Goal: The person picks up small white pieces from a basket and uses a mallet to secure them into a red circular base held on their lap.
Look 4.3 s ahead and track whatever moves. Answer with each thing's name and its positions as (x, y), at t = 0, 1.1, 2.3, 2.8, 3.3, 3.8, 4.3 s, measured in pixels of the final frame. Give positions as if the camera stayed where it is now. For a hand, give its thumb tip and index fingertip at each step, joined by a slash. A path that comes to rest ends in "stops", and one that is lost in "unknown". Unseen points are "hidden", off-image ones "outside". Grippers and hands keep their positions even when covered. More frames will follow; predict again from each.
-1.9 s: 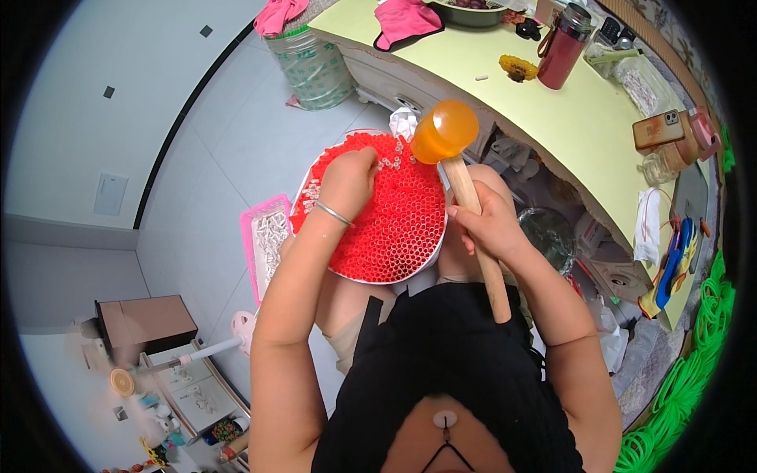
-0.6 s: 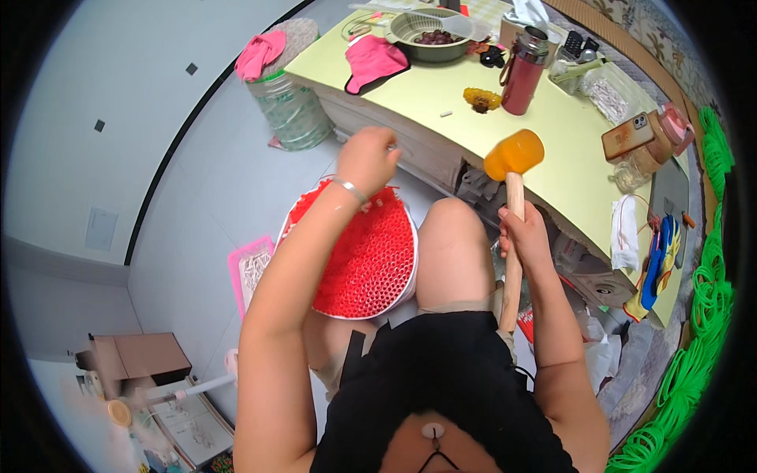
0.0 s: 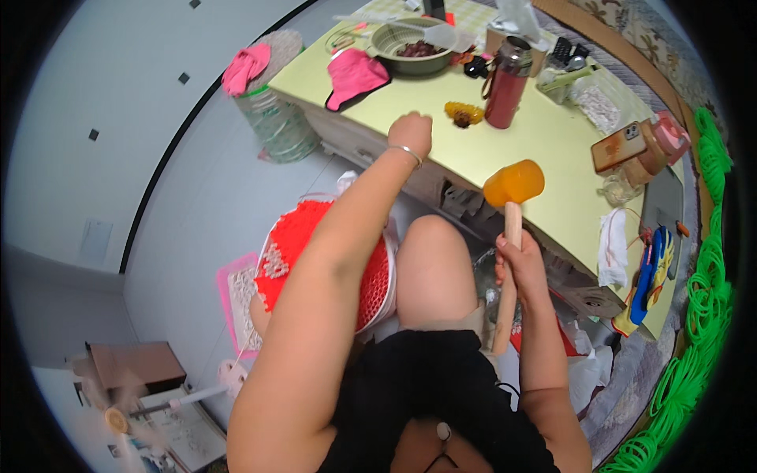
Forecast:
orange mallet with wooden handle: (513, 226) (427, 244) (369, 235) (400, 260) (417, 258) (419, 261) (408, 267)
handful of small white tubes: hidden hidden hidden hidden hidden (248, 310) (225, 301)
left hand: (421, 131)/(423, 129) (335, 231)/(331, 227) (303, 232)/(292, 214) (254, 292)/(251, 291) (275, 290)/(269, 286) (238, 305)/(242, 302) (215, 292)/(219, 287)
right hand: (499, 239)/(502, 240) (414, 266)/(419, 259) (358, 270)/(371, 256) (398, 282)/(406, 275) (410, 279)/(416, 276) (411, 283)/(415, 278) (397, 290)/(401, 278)

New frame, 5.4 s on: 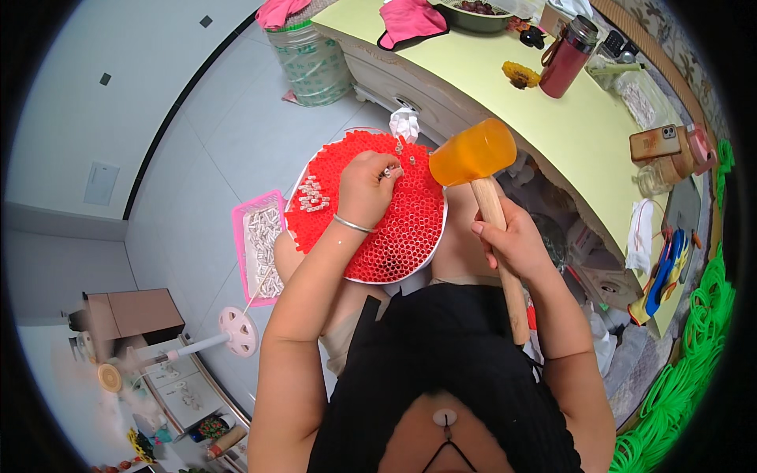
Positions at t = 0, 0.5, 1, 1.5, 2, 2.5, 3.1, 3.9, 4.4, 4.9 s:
orange mallet with wooden handle: (488, 203) (481, 204) (476, 203) (475, 208) (470, 209) (457, 174) (484, 194) (490, 202) (480, 204) (449, 177)
handful of small white tubes: (388, 171) (391, 169) (389, 170) (388, 171) (395, 173) (356, 179) (363, 167) hidden hidden (341, 176)
left hand: (396, 171)/(395, 163) (396, 168)/(395, 161) (395, 168)/(395, 161) (395, 169)/(394, 161) (396, 171)/(398, 164) (366, 158)/(377, 158) (381, 163)/(382, 158) (390, 166)/(388, 164) (395, 168)/(385, 164) (348, 151)/(361, 156)
right hand: (475, 226)/(478, 220) (467, 229)/(469, 220) (463, 227)/(467, 219) (461, 230)/(465, 222) (456, 230)/(460, 222) (440, 202)/(453, 196) (468, 209)/(474, 207) (474, 217)/(477, 213) (466, 224)/(468, 217) (431, 202)/(447, 196)

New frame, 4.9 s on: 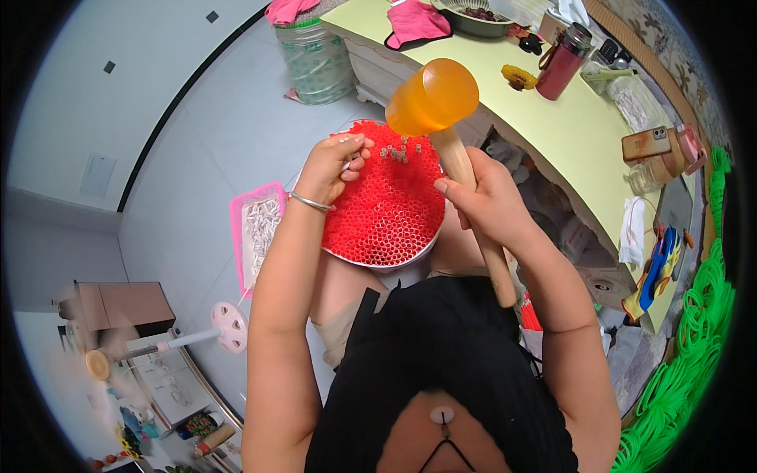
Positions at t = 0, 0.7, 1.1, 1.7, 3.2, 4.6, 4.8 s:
orange mallet with wooden handle: (457, 161) (479, 188) (483, 192) (480, 192) (453, 166) (462, 187) (442, 154)
handful of small white tubes: (350, 161) (380, 154) (390, 155) (405, 157) (356, 144) hidden hidden
left hand: (359, 137)/(370, 143) (381, 157)/(381, 160) (396, 160)/(387, 154) (403, 160)/(398, 155) (354, 140)/(352, 139) (392, 157)/(388, 153) (358, 150)/(361, 148)
right hand: (440, 183)/(453, 180) (464, 205)/(466, 201) (469, 208)/(470, 204) (465, 208)/(468, 205) (440, 192)/(451, 182) (448, 206)/(454, 203) (429, 182)/(442, 166)

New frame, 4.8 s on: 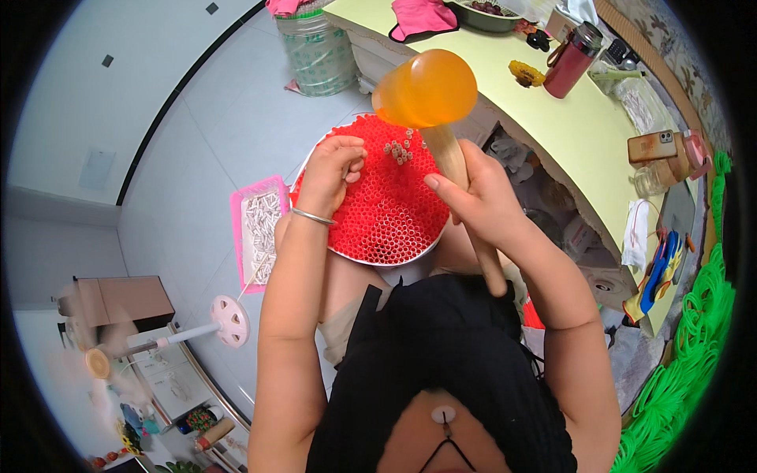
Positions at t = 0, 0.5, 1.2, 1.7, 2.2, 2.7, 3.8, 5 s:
orange mallet with wooden handle: (448, 154) (468, 185) (468, 203) (472, 192) (473, 193) (473, 193) (470, 178) (467, 177)
handful of small white tubes: hidden (360, 173) (382, 152) (385, 152) hidden hidden (377, 157) (346, 174)
left hand: (360, 147)/(363, 144) (365, 146)/(370, 148) (371, 148)/(373, 151) (385, 155)/(384, 148) (387, 154)/(388, 151) (388, 151)/(389, 145) (378, 157)/(376, 155) (344, 157)/(354, 156)
right hand: (434, 182)/(448, 165) (454, 201)/(463, 198) (451, 215)/(459, 198) (457, 207)/(458, 201) (459, 206)/(460, 201) (458, 207)/(462, 206) (455, 197)/(463, 194) (452, 197)/(466, 187)

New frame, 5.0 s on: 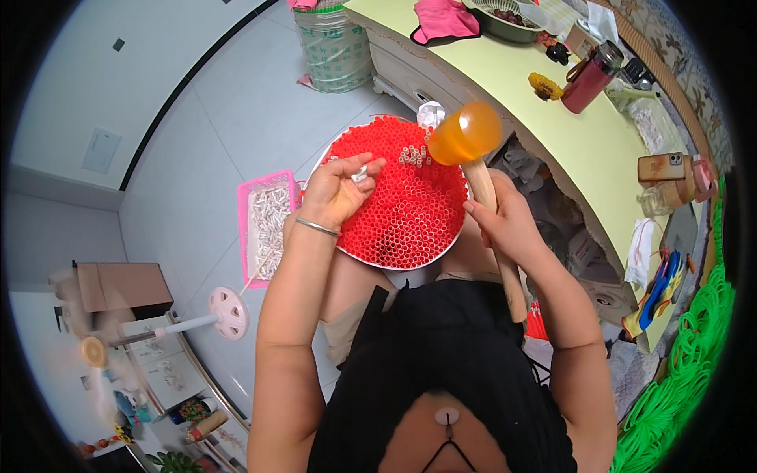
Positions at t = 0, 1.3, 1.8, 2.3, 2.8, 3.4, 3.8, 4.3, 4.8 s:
orange mallet with wooden handle: (481, 186) (480, 199) (484, 201) (450, 178) (478, 200) (479, 202) (477, 197) (473, 190) (481, 201)
small white tube piece: hidden (377, 185) (377, 185) (377, 185) (382, 181) (398, 168) hidden hidden hidden
left hand: (359, 158)/(368, 157) (385, 147)/(385, 142) (407, 162)/(408, 157) (369, 176)/(363, 171) (373, 182)/(368, 181) (390, 175)/(391, 171) (410, 168)/(408, 163) (394, 169)/(389, 160) (371, 205)/(361, 202)
right hand: (466, 205)/(480, 195) (466, 216)/(471, 210) (468, 216)/(471, 209) (446, 199)/(460, 180) (464, 221)/(471, 219) (465, 220)/(468, 213) unknown

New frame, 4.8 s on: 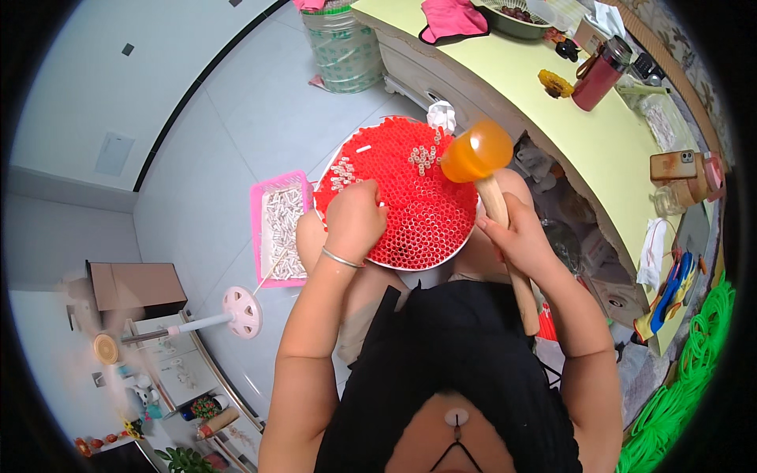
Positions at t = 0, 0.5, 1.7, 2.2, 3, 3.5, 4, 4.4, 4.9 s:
orange mallet with wooden handle: (493, 201) (495, 205) (492, 202) (453, 180) (493, 201) (493, 206) stops
left hand: (383, 205)/(373, 202) (380, 204)/(377, 199) (423, 162)/(419, 161) (299, 148)/(299, 148) (298, 232)/(293, 230) (259, 235)/(263, 234) (276, 234)/(278, 234) (309, 233)/(303, 232) (266, 244)/(269, 241)
right hand: (480, 222)/(489, 215) (481, 221)/(484, 214) (477, 221)/(483, 213) (453, 201)/(468, 184) (477, 218)/(484, 214) (477, 222)/(483, 219) stops

